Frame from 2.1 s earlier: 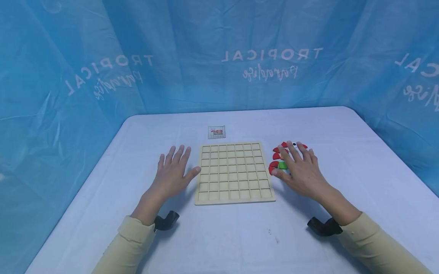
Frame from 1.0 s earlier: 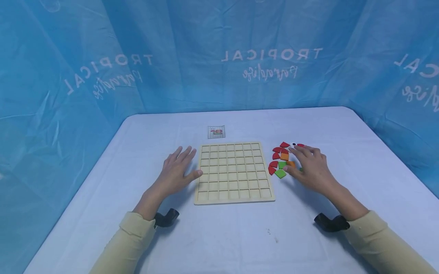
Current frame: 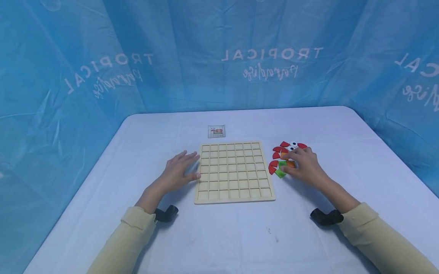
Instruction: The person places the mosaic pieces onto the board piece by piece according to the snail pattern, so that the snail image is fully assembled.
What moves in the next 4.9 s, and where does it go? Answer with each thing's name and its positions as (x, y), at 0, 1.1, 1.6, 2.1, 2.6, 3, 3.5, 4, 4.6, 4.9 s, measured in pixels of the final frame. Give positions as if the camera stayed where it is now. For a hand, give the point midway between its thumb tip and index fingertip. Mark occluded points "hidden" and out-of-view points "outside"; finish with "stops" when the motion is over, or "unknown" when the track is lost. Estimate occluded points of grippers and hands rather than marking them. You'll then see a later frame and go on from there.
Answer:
red quarter-circle tile: (274, 164) (274, 164) (274, 164) (274, 164) (270, 161) (270, 160) (257, 156) (250, 156) stops
right hand: (277, 163) (272, 162) (277, 161) (272, 162) (266, 161) (265, 160) (251, 157) (244, 157) (243, 159) (250, 155)

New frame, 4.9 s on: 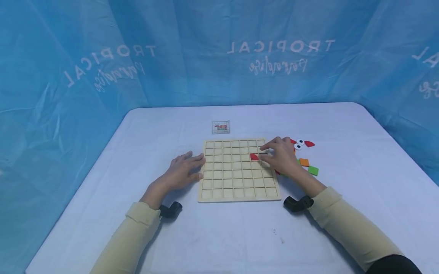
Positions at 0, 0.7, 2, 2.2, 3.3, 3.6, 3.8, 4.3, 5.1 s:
red quarter-circle tile: (277, 172) (277, 172) (278, 169) (281, 170) (284, 172) (283, 172) (283, 172) (265, 165) (255, 164)
right hand: (255, 153) (282, 149) (275, 170) (278, 171) (286, 171) (279, 171) (277, 170) (259, 165) (254, 163)

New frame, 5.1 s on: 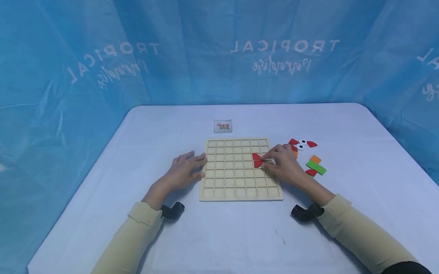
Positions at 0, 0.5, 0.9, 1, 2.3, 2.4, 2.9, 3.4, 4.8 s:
orange square tile: hidden hidden hidden hidden (292, 154) (292, 154) (283, 155) (255, 154) (248, 157)
right hand: (256, 163) (257, 163) (267, 161) (274, 160) (290, 154) (291, 155) (281, 155) (252, 155) (266, 153)

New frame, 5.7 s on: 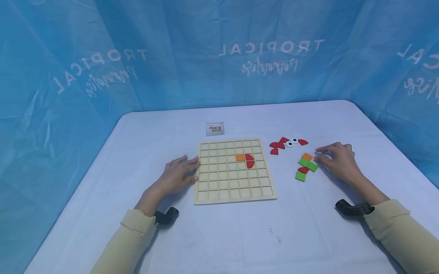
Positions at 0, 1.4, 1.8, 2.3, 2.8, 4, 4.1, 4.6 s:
orange square tile: (307, 157) (305, 158) (305, 157) (278, 156) (244, 162) (242, 165) stops
right hand: (311, 155) (302, 158) (302, 158) (275, 157) (242, 162) (247, 161) (253, 161) (275, 157)

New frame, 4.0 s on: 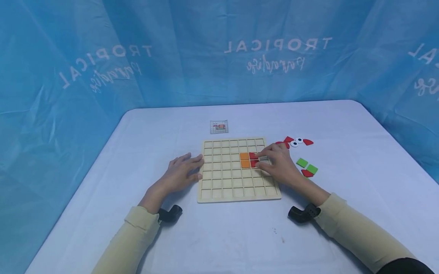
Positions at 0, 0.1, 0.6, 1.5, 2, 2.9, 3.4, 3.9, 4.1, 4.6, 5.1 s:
red quarter-circle tile: (279, 151) (279, 151) (279, 151) (278, 152) (277, 151) (237, 155) stops
right hand: (251, 161) (257, 160) (279, 157) (277, 151) (273, 152) (234, 155) (232, 155) (232, 156) (233, 155) (258, 148) (276, 146)

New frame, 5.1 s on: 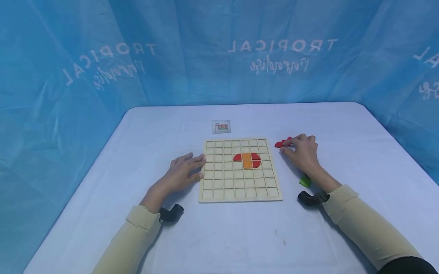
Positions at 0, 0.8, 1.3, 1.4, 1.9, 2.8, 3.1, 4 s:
red quarter-circle tile: (279, 145) (275, 144) (281, 145) (281, 146) (267, 157) (237, 164) stops
right hand: (278, 147) (271, 145) (278, 146) (278, 147) (263, 159) (234, 164) (234, 164) (259, 162)

